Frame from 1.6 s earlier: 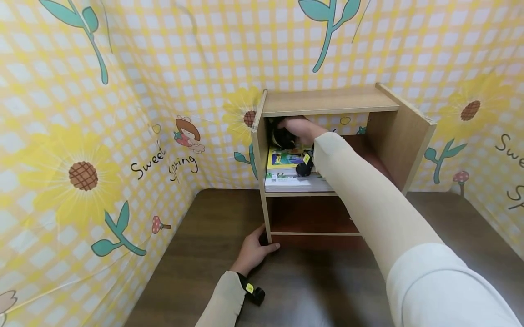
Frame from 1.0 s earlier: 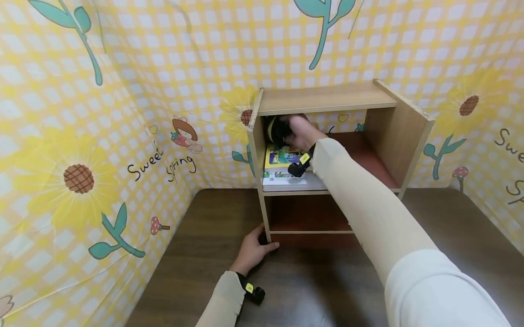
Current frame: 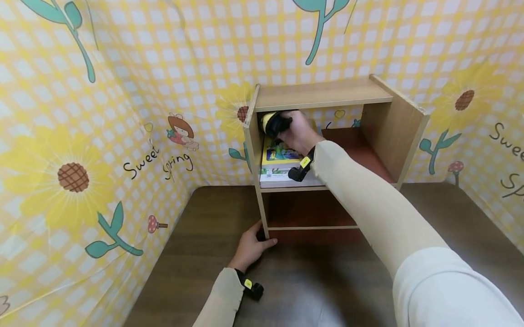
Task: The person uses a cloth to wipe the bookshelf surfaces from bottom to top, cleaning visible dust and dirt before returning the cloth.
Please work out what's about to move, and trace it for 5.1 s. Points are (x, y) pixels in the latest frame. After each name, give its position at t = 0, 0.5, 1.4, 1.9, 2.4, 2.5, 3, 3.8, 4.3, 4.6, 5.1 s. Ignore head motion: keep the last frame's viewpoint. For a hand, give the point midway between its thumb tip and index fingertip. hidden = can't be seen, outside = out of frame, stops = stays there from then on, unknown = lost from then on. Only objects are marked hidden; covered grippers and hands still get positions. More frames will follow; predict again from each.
gray and yellow cloth: (274, 124) (276, 122) (274, 122) (273, 120) (283, 119) (286, 119) (293, 121) (302, 123) (312, 122) (318, 123) (331, 121)
right hand: (271, 113) (275, 114) (275, 114) (272, 104) (284, 104) (287, 105) (295, 113) (302, 113) (310, 114) (317, 115) (328, 113)

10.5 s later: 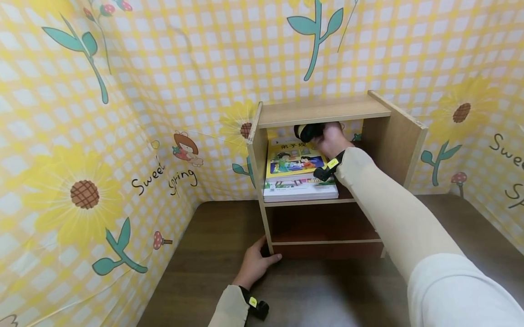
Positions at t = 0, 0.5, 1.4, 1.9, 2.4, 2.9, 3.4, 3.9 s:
gray and yellow cloth: (309, 132) (305, 134) (284, 138) (281, 140) (279, 144) (280, 146) (283, 149) (289, 149)
right hand: (310, 113) (302, 117) (281, 123) (278, 125) (275, 133) (273, 139) (274, 141) (284, 137)

